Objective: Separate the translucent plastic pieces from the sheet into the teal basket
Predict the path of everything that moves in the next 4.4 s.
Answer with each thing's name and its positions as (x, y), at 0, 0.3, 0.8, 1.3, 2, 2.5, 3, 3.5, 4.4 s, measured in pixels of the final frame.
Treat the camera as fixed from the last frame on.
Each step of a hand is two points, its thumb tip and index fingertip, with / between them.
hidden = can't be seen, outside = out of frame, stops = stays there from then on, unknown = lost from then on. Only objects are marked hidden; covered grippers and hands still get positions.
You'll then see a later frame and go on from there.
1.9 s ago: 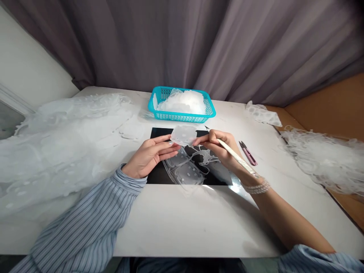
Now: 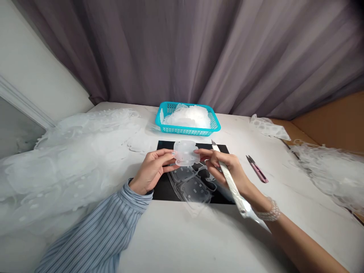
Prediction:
white-handled craft knife: (230, 180) (233, 178) (231, 163) (184, 183) (71, 232) (188, 187) (236, 169) (226, 163) (244, 133)
translucent plastic sheet with cut-outs: (193, 183) (193, 183) (193, 183) (193, 183) (193, 183) (193, 183) (193, 183) (199, 178) (202, 165)
translucent plastic piece: (186, 153) (193, 167) (193, 161) hidden hidden hidden hidden hidden hidden
translucent plastic piece: (182, 174) (182, 174) (182, 174) (182, 174) (182, 174) (182, 174) (182, 174) (189, 172) (185, 159)
translucent plastic piece: (195, 190) (195, 190) (195, 190) (195, 190) (195, 190) (195, 190) (195, 190) (194, 190) (201, 177)
left hand: (176, 152)/(177, 153) (179, 156)/(176, 164) (184, 159)/(185, 164) (175, 152)/(179, 155) (85, 74)/(93, 80) unknown
right hand: (206, 168)/(219, 171) (200, 158)/(220, 165) (204, 154)/(219, 160) unknown

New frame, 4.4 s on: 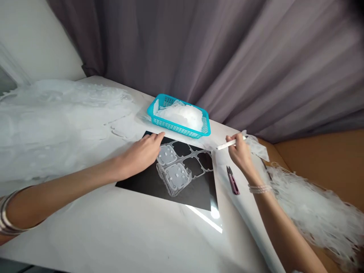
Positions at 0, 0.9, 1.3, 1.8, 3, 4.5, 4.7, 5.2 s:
white-handled craft knife: (230, 143) (208, 161) (211, 180) (203, 166) (184, 181) (218, 183) (214, 155) (202, 164)
translucent plastic sheet with cut-outs: (182, 165) (169, 161) (173, 160) (167, 171) (167, 161) (168, 164) (168, 164) (165, 174)
translucent plastic piece: (167, 155) (161, 152) (162, 152) (160, 158) (157, 157) (153, 170) (156, 172) (152, 158)
translucent plastic piece: (177, 176) (170, 173) (169, 171) (153, 181) hidden hidden (143, 179) (143, 179)
left hand: (161, 152)/(166, 145) (163, 188)/(165, 173) (172, 192)/(172, 189) (138, 201)/(136, 195) (156, 190)/(156, 170) (160, 143)/(174, 163) (163, 169)/(170, 171) (156, 148)/(161, 148)
right hand: (226, 137)/(228, 141) (187, 152)/(183, 150) (189, 168)/(183, 165) (177, 162)/(172, 157) (162, 173)/(152, 170) (190, 180)/(175, 176) (184, 148)/(181, 158) (182, 147)/(194, 153)

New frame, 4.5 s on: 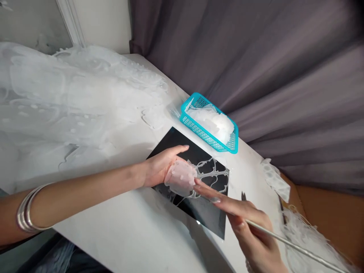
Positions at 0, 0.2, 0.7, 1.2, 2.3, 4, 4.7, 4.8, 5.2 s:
white-handled craft knife: (279, 238) (257, 187) (228, 185) (237, 186) (249, 186) (250, 149) (248, 221) (262, 219) (210, 190)
translucent plastic sheet with cut-outs: (204, 179) (204, 179) (187, 181) (187, 184) (187, 184) (189, 179) (196, 176) (196, 177) (192, 166)
translucent plastic piece: (181, 176) (179, 175) (176, 158) (180, 162) (196, 151) hidden hidden hidden hidden
translucent plastic piece: hidden (174, 185) (174, 185) (174, 185) (174, 185) (169, 181) (179, 166) (180, 166) (177, 161)
left hand: (192, 147)/(198, 173) (188, 176)/(193, 181) (186, 151)/(188, 152) (185, 151)/(194, 149) (182, 140)/(186, 152) (176, 150)/(180, 143) (183, 144)/(181, 148) (181, 147)/(182, 146) (161, 186)/(168, 170)
right hand: (229, 210)/(213, 197) (219, 163)/(211, 172) (209, 158)/(221, 169) (198, 160)/(217, 167) (210, 157)/(228, 167) (245, 136)/(256, 146) (241, 198)/(249, 207) (251, 197)/(255, 204) (186, 171)/(181, 163)

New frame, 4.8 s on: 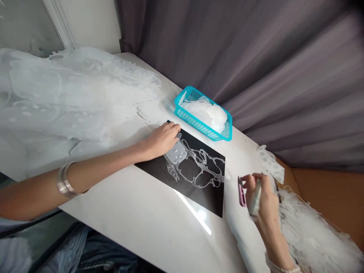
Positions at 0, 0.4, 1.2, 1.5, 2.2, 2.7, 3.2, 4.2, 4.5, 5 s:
white-handled craft knife: (256, 197) (205, 173) (195, 191) (193, 186) (192, 185) (182, 186) (186, 175) (265, 170) (259, 197) (208, 153)
translucent plastic sheet with cut-outs: (192, 164) (188, 154) (188, 158) (188, 156) (187, 156) (191, 157) (192, 156) (196, 162) (199, 161) (198, 172)
translucent plastic piece: (176, 154) (175, 150) (175, 151) (173, 149) (174, 149) (174, 147) (174, 147) (219, 153) (183, 161) (178, 169)
left hand: (177, 138)/(178, 137) (161, 174)/(167, 161) (161, 174)/(167, 159) (161, 175)/(165, 161) (160, 172)/(163, 161) (159, 174)/(164, 163) (159, 177)/(166, 166) (178, 172)/(179, 170) (191, 145)/(193, 161) (187, 165)/(190, 164)
right hand: (245, 179)/(249, 185) (183, 158)/(177, 151) (177, 168)/(169, 164) (174, 166)/(166, 160) (172, 166)/(164, 159) (170, 165)/(161, 154) (172, 161)/(166, 150) (245, 156)/(244, 150) (233, 173)/(199, 165) (195, 155)/(193, 162)

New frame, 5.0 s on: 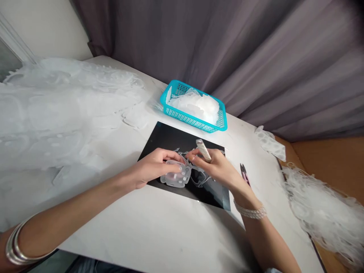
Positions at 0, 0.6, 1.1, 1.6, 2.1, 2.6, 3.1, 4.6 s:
white-handled craft knife: (204, 150) (201, 153) (216, 151) (220, 148) (225, 143) (226, 144) (234, 147) (232, 97)
translucent plastic piece: (176, 174) (176, 171) (175, 171) (176, 168) (183, 156) (184, 156) (185, 150) hidden
left hand: (183, 168)/(187, 165) (185, 163)/(184, 171) (187, 161)/(187, 160) (183, 157)/(181, 155) (175, 152)/(178, 157) (173, 151)/(177, 157) (174, 147)/(180, 137) (172, 147)/(173, 134)
right hand: (190, 156)/(190, 162) (190, 155)/(192, 163) (190, 156)/(188, 158) (190, 162)/(190, 162) (198, 153)/(197, 156) (198, 152)/(199, 155) (204, 151)/(200, 153) (228, 103)/(224, 97)

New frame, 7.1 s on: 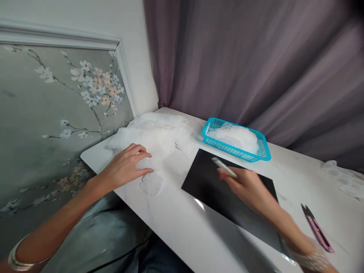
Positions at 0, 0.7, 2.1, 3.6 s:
white-handled craft knife: (224, 168) (199, 155) (282, 193) (279, 193)
translucent plastic piece: (152, 183) (152, 162) (233, 194) (233, 197)
left hand: (151, 167)/(152, 156) (160, 157)/(162, 155) (222, 185)/(227, 177) (219, 184)/(229, 182)
right hand: (223, 174)/(224, 182) (184, 163)/(185, 165) (253, 192)/(243, 192) (250, 194)/(243, 196)

